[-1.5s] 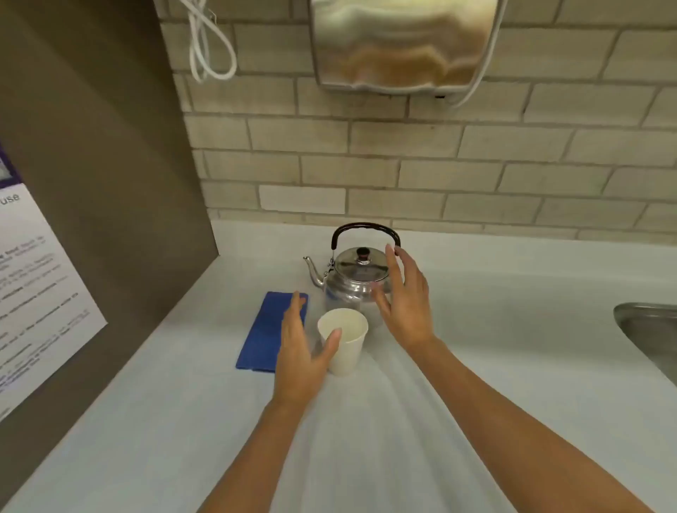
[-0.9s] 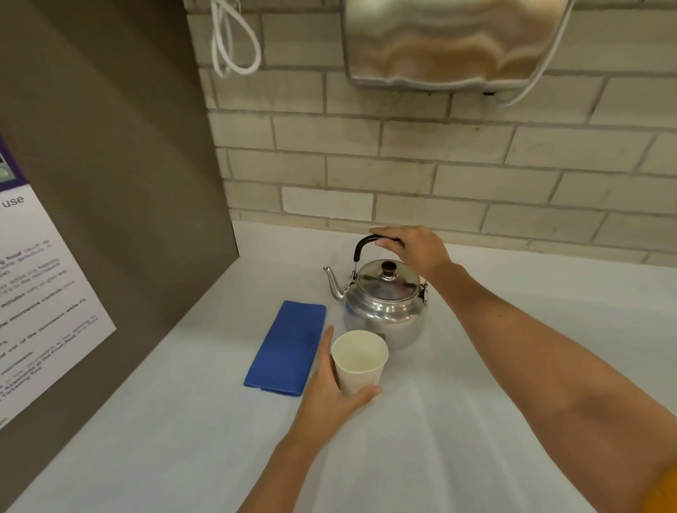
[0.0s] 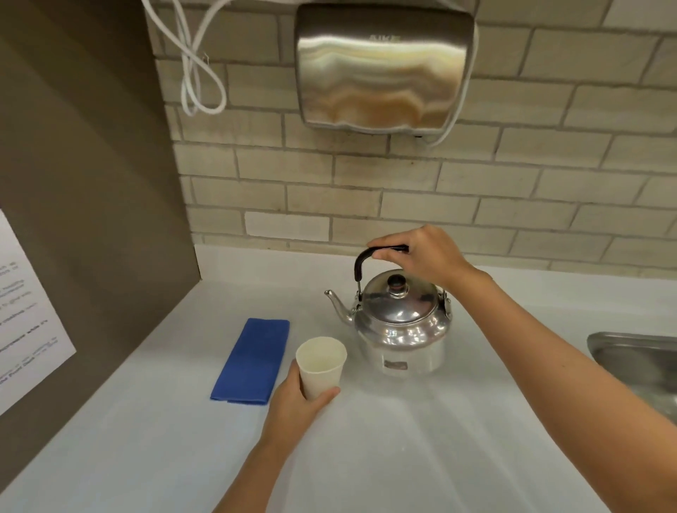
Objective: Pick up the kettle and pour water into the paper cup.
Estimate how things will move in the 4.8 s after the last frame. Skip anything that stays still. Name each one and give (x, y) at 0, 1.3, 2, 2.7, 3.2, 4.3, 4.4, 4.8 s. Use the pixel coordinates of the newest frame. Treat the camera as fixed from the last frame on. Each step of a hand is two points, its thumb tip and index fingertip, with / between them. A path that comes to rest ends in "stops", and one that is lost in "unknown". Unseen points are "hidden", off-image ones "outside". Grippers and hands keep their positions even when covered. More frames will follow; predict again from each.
silver kettle with black handle: (401, 320) (433, 327) (437, 325) (436, 324) (437, 326) (431, 325) stops
right hand: (375, 252)/(371, 244) (349, 280)/(340, 270) (350, 283)/(342, 273) (349, 282)/(340, 272) (350, 283)/(341, 274) (344, 284)/(336, 274) stops

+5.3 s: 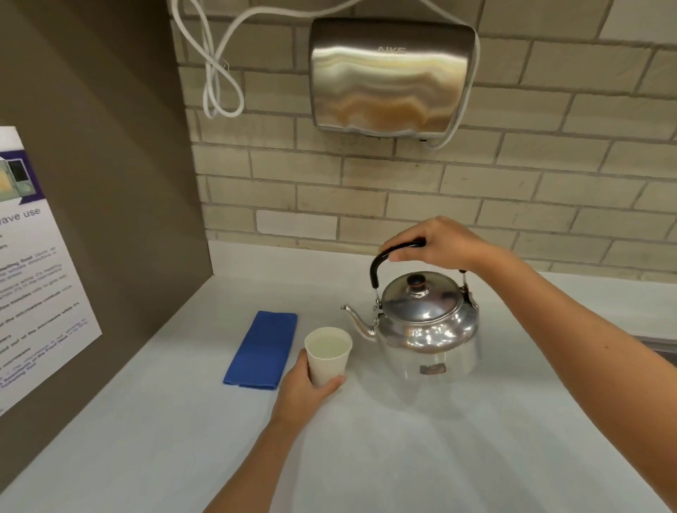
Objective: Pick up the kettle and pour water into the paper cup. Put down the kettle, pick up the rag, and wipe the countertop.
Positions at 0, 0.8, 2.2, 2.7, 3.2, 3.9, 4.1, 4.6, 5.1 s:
silver kettle with black handle: (425, 323) (355, 305) stops
folded blue rag: (261, 349) (261, 349) (252, 374) (290, 462) (413, 490) (446, 396) (434, 413) (452, 427) (428, 419)
left hand: (346, 379)/(322, 348) (345, 377)/(321, 349) (261, 355)/(267, 333) (301, 431)/(289, 395) (424, 455)/(387, 417) (456, 379)/(436, 353) (441, 392)/(423, 361) (463, 404)/(445, 371) (436, 395)/(416, 364)
right hand: (386, 256)/(378, 247) (344, 253)/(343, 249) (399, 387)/(397, 367) (401, 385)/(398, 368) (428, 380)/(423, 357) (486, 381)/(477, 366) (485, 379)/(477, 366) (488, 375)/(482, 363) (474, 373)/(474, 355)

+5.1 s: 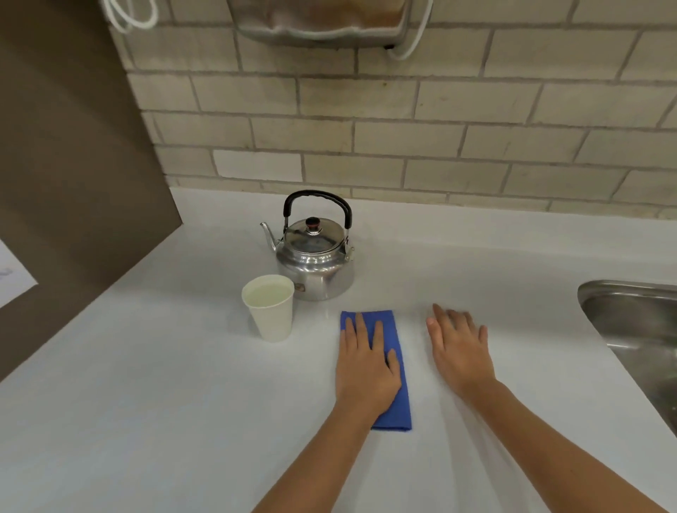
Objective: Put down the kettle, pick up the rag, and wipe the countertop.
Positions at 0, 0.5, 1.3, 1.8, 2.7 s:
folded blue rag: (376, 368) (350, 402) (153, 381) (196, 340) (220, 305)
left hand: (389, 345)/(373, 313) (363, 374)/(344, 338) (166, 355)/(143, 333) (208, 321)/(206, 294) (233, 290)/(233, 269)
right hand: (433, 323)/(438, 304) (390, 325)/(391, 307) (339, 333)/(347, 315) (343, 318)/(354, 303) (342, 303)/(352, 292)

